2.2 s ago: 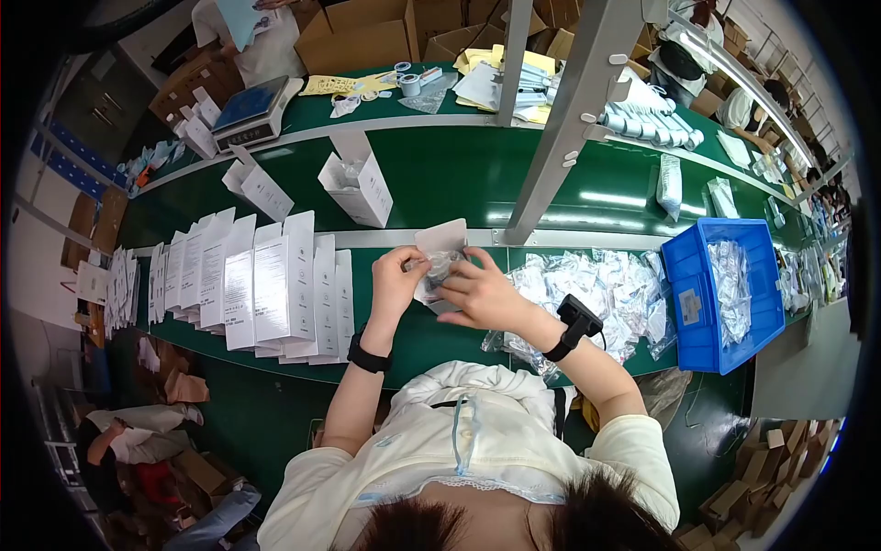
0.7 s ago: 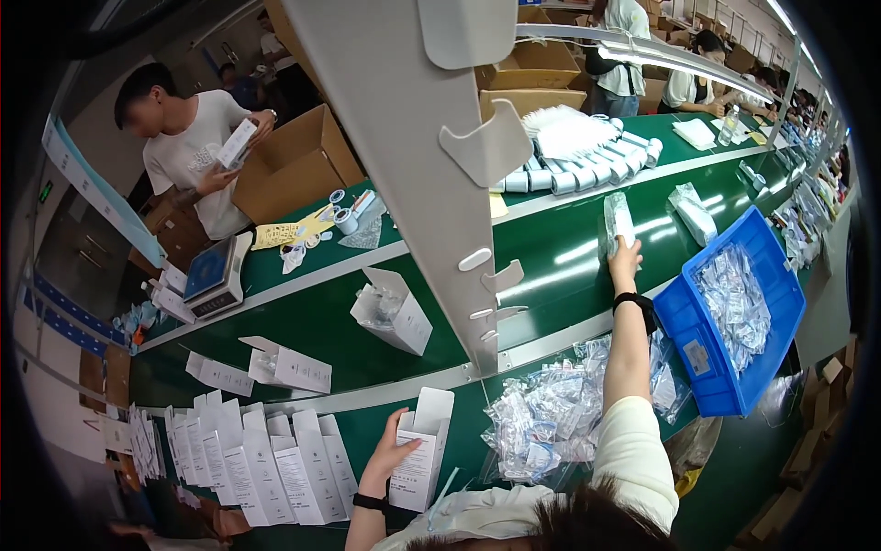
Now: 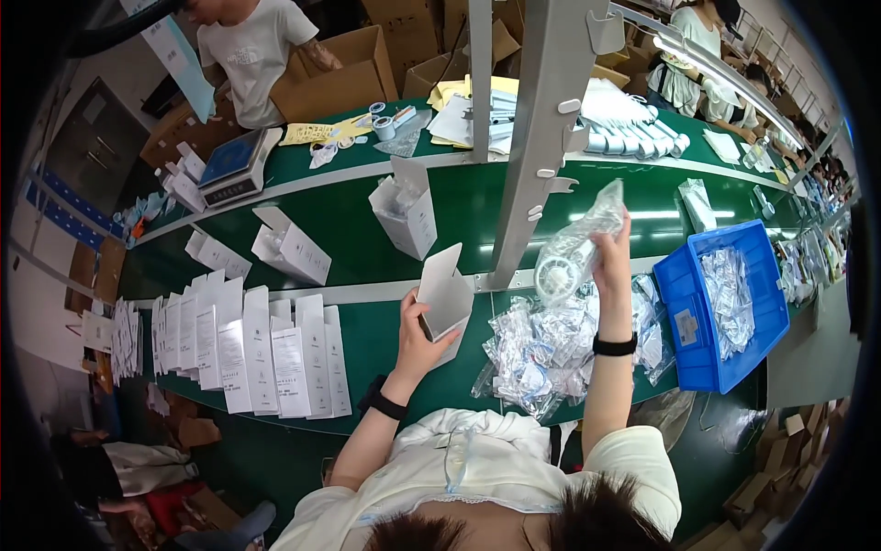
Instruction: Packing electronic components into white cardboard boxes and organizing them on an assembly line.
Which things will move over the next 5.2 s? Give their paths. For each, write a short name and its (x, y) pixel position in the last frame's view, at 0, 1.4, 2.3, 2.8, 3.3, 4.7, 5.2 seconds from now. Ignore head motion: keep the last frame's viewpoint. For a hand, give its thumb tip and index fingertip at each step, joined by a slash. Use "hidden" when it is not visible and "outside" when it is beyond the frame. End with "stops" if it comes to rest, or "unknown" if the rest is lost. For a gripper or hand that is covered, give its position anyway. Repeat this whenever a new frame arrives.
white cardboard box: (445, 306) (422, 347) (424, 345) (429, 338) (411, 342) (378, 227) (378, 227)
white cardboard box: (300, 362) (300, 362) (300, 362) (300, 362) (301, 351) (400, 353) (417, 322)
plastic-wrapped handheld fan: (578, 248) (406, 370) hidden hidden hidden hidden hidden
plastic-wrapped handheld fan: (697, 207) (697, 207) (697, 207) (697, 207) (697, 207) (642, 213) (596, 238)
small clear accessory packet: hidden (539, 285) (415, 332) (421, 346) (412, 355) hidden hidden
left hand: (459, 335)/(427, 306) (427, 374)/(404, 341) (410, 340)/(403, 336) (408, 342)/(401, 337) (316, 372)/(299, 331) (395, 347)/(374, 315) (420, 339)/(393, 285)
right hand: (583, 238)/(607, 198) (558, 290)/(558, 282) (414, 361)/(421, 315) (443, 397)/(434, 377) (426, 374)/(435, 303) (631, 235)/(644, 221) (596, 234)/(612, 208)

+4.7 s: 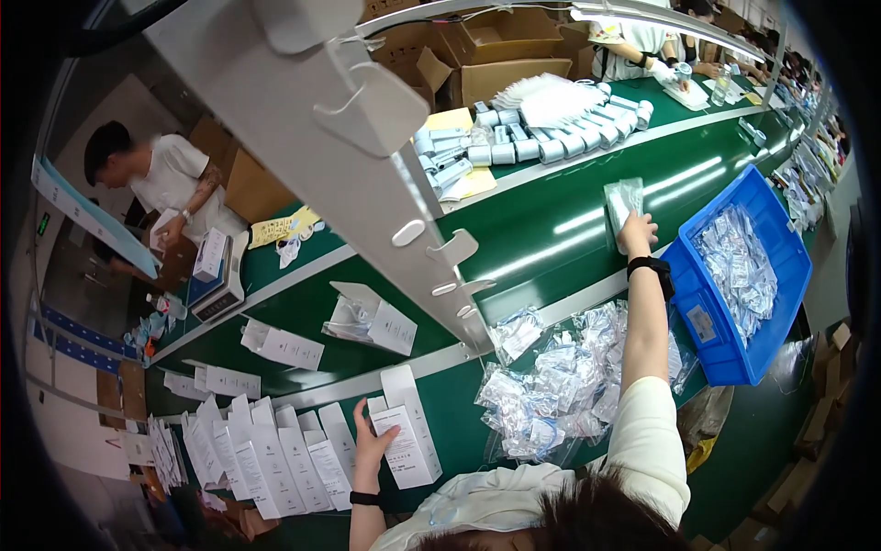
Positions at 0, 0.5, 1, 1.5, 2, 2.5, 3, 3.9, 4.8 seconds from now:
white cardboard box: (406, 434) (396, 421) (428, 419) (406, 441) (384, 453) (376, 450) (370, 455) (373, 412) (344, 336)
plastic-wrapped handheld fan: (625, 209) (575, 268) (395, 459) (349, 519) (331, 528) hidden hidden hidden hidden
small clear accessory packet: (516, 335) (516, 335) (517, 336) (517, 337) (521, 321) (385, 443) (388, 433) (369, 393) hidden
left hand: (401, 430)/(374, 402) (411, 429)/(372, 384) (451, 419)/(405, 403) (438, 444)/(395, 436) (410, 439)/(401, 435) (387, 429)/(379, 427) (378, 429)/(374, 426) (357, 435)/(338, 423) (442, 457)/(421, 424)
right hand: (621, 235)/(630, 214) (579, 254)/(590, 218) (450, 380)/(509, 312) (526, 315)/(527, 299) (535, 308)/(544, 287) (411, 448)/(385, 451) (420, 455)/(406, 449) (391, 417)/(369, 349) (732, 326)/(751, 318)

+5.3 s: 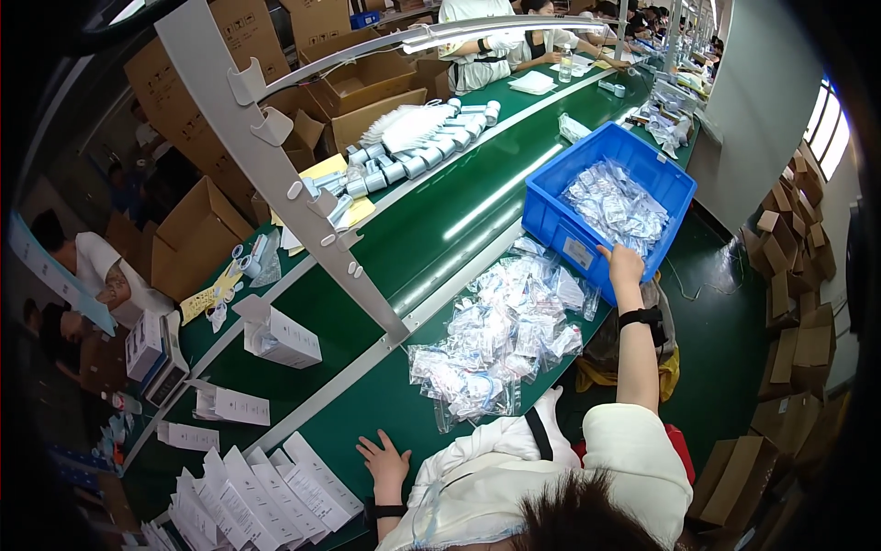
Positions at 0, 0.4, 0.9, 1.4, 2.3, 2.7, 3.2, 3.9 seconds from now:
handful of clear accessory packets: hidden hidden hidden hidden (602, 180) (608, 170) (623, 137) (470, 327)
left hand: (408, 454)/(376, 432) (409, 455)/(377, 432) (395, 453)/(365, 439) (390, 457)/(365, 444) (390, 454)/(363, 450) (393, 451)/(364, 447) (404, 391)/(379, 384) (449, 348)/(431, 333)
right hand: (598, 249)/(616, 258) (604, 242)/(618, 245) (555, 336)/(572, 321) (544, 317)/(554, 293) (595, 207)/(599, 175) (608, 185)/(616, 168) (623, 153)/(629, 142) (497, 337)/(477, 323)

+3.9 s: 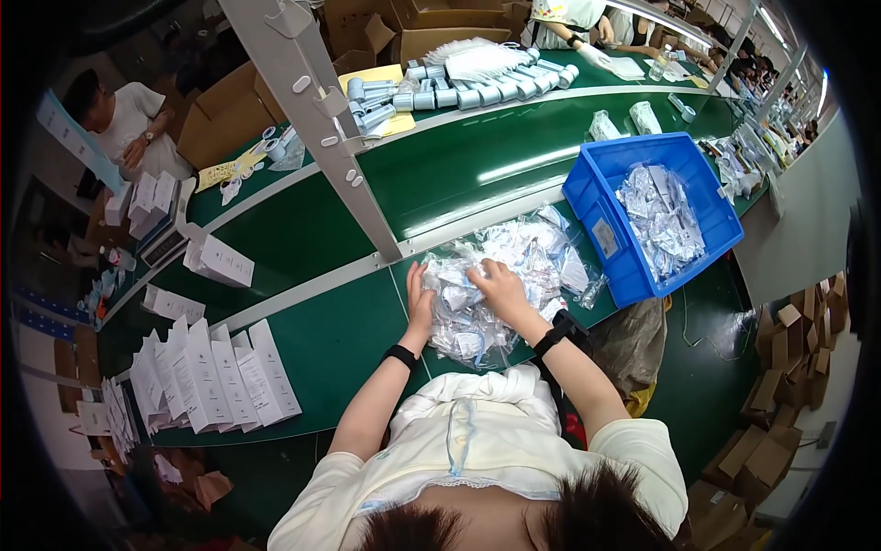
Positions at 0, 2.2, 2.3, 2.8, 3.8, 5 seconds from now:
white cardboard box: (268, 375) (268, 375) (268, 375) (268, 375) (268, 375) (365, 289)
plastic-wrapped handheld fan: (603, 128) (603, 128) (603, 128) (603, 128) (603, 128) (529, 135)
left hand: (437, 286)/(426, 265) (346, 368)/(329, 353) (345, 375)/(328, 360) (350, 385)/(331, 371) (320, 365)/(291, 349) (388, 339)/(346, 291)
right hand: (487, 293)/(473, 272) (594, 318)/(603, 319) (592, 321)/(597, 323) (592, 323)/(581, 331) (597, 323)/(582, 325) (529, 161)/(546, 142)

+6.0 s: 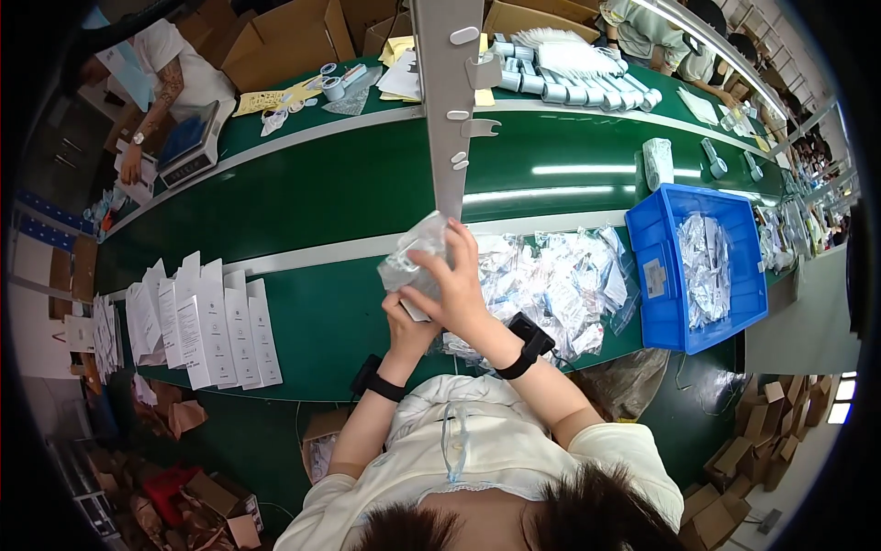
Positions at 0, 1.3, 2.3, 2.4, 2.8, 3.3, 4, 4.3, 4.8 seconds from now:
white cardboard box: (417, 304) (375, 294) (269, 253) stops
white cardboard box: (205, 332) (205, 332) (205, 321) (206, 327) (349, 297) (466, 299) (408, 275) (401, 274) (383, 289)
plastic-wrapped handheld fan: (658, 163) (658, 163) (658, 163) (658, 163) (658, 163) (658, 163) (576, 178) (520, 192) (370, 317)
small clear accessory packet: hidden (385, 305) (272, 255) (274, 253) hidden hidden hidden hidden hidden
left hand: (446, 298)/(397, 284) (372, 301)/(366, 302) (226, 355)/(196, 327) (222, 358)/(195, 331) (345, 380)/(323, 368) (450, 360)/(427, 294) (418, 314)/(388, 281) (421, 304)/(378, 281) (404, 312)/(357, 305)
right hand: (424, 278)/(438, 244) (394, 325)/(382, 308) (288, 280)/(291, 219) (292, 282)/(297, 220) (353, 373)/(358, 277) (570, 190)/(582, 167) (564, 187)/(582, 159) (533, 190)/(551, 152) (433, 280)/(432, 256)

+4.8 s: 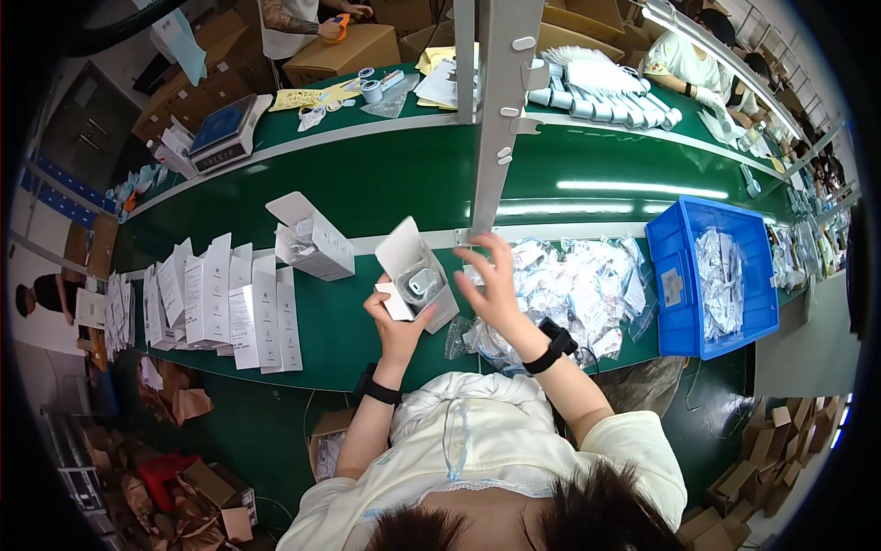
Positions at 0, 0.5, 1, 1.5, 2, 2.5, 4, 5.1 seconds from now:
white cardboard box: (416, 280) (385, 293) (388, 295) (389, 286) (398, 251) (329, 226) (342, 231) (342, 231)
white cardboard box: (253, 318) (253, 318) (253, 318) (253, 318) (253, 318) (256, 312) (382, 342) (389, 357)
plastic-wrapped handheld fan: (421, 284) (379, 312) hidden hidden hidden hidden hidden hidden
small clear accessory packet: hidden (525, 251) (395, 294) (388, 288) (398, 247) (332, 229) hidden hidden
left hand: (435, 304)/(390, 292) (401, 321)/(381, 294) (392, 312)/(387, 305) (373, 299)/(366, 296) (291, 307)/(263, 292) (273, 348)/(239, 325) (357, 338)/(381, 322) (362, 357)/(388, 344)
right hand: (466, 272)/(468, 248) (539, 254)/(531, 239) (437, 293)/(421, 290) (407, 325)/(386, 325) (397, 277)/(419, 200) (334, 254)/(347, 189) (635, 362)/(634, 362) (608, 367)/(604, 374)

